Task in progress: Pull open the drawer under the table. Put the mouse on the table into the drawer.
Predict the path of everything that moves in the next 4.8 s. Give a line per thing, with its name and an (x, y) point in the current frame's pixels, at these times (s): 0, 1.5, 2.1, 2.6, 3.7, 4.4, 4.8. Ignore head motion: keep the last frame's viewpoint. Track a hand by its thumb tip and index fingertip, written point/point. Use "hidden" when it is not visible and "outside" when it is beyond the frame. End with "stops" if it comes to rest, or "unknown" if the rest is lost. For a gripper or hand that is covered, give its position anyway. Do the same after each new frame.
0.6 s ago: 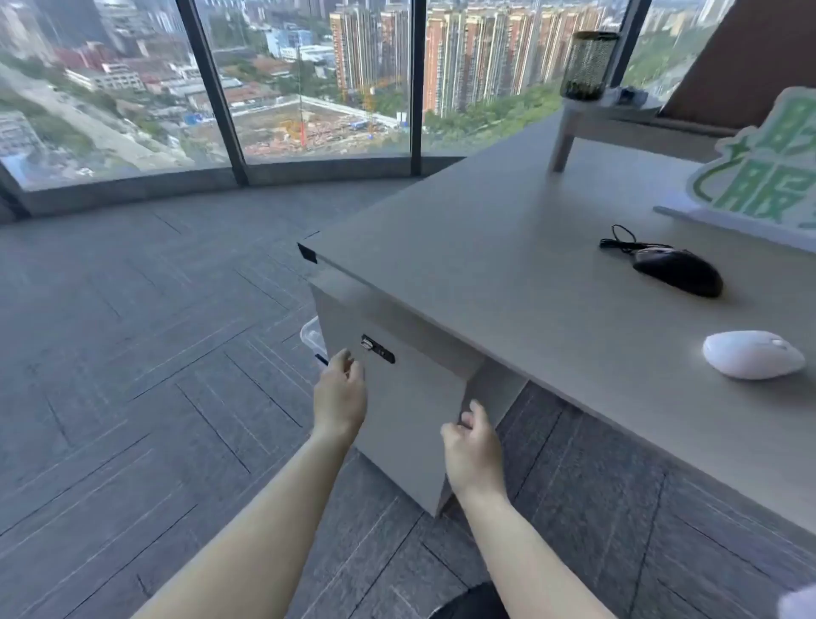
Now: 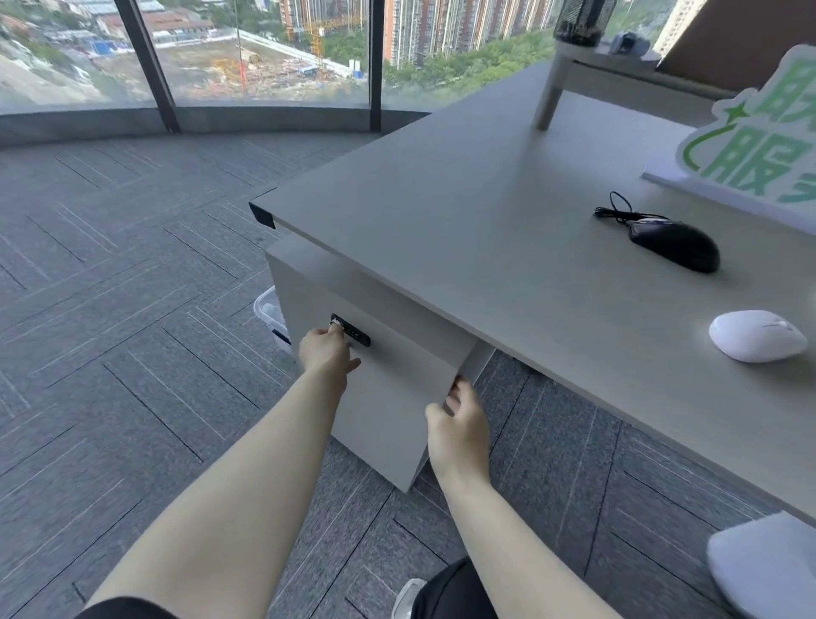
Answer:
grey wooden drawer: (361, 334) (280, 382) stops
black wired mouse: (676, 244) (676, 244) (676, 244) (662, 261) (278, 378) (278, 408) (278, 408)
white wireless mouse: (757, 336) (757, 336) (738, 336) (799, 297) (308, 397) (340, 423) (340, 423)
left hand: (336, 328)/(343, 333) (258, 434)/(271, 399) (700, 277)/(707, 221) (693, 285)/(664, 249) (286, 405)/(266, 367) (301, 321)/(303, 309) (690, 306)/(693, 295)
right hand: (436, 408)/(453, 376) (470, 483)/(453, 485) (735, 356)/(721, 295) (791, 291)/(776, 274) (304, 411)/(319, 397) (357, 351)/(350, 341) outside/(815, 298)

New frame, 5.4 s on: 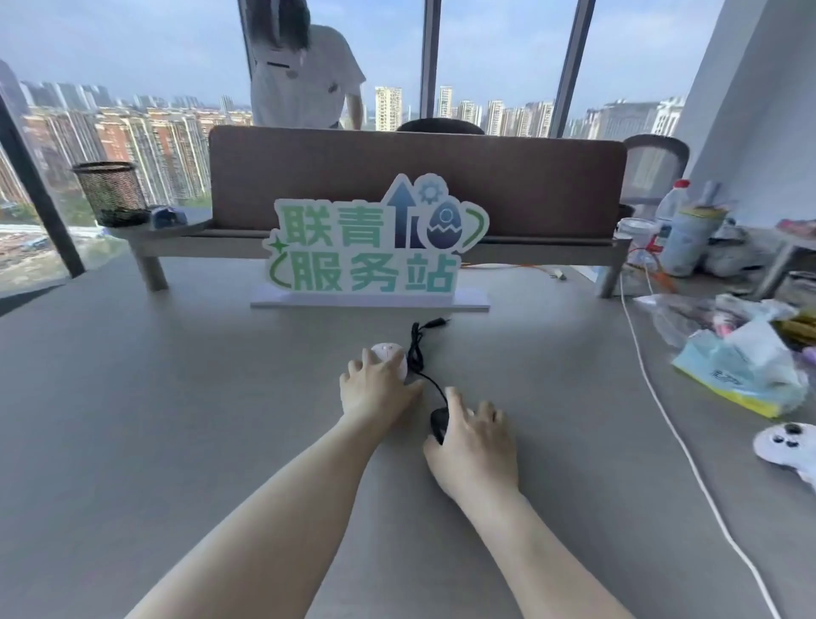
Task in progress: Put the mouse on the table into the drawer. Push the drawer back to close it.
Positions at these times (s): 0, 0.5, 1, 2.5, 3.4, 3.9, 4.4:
white wireless mouse: (389, 361) (292, 375) hidden hidden hidden hidden hidden
black wired mouse: (446, 428) (391, 395) hidden outside outside outside hidden
left hand: (415, 383)/(400, 356) (300, 399)/(296, 364) outside unknown
right hand: (432, 431)/(453, 387) (379, 406)/(395, 361) outside unknown

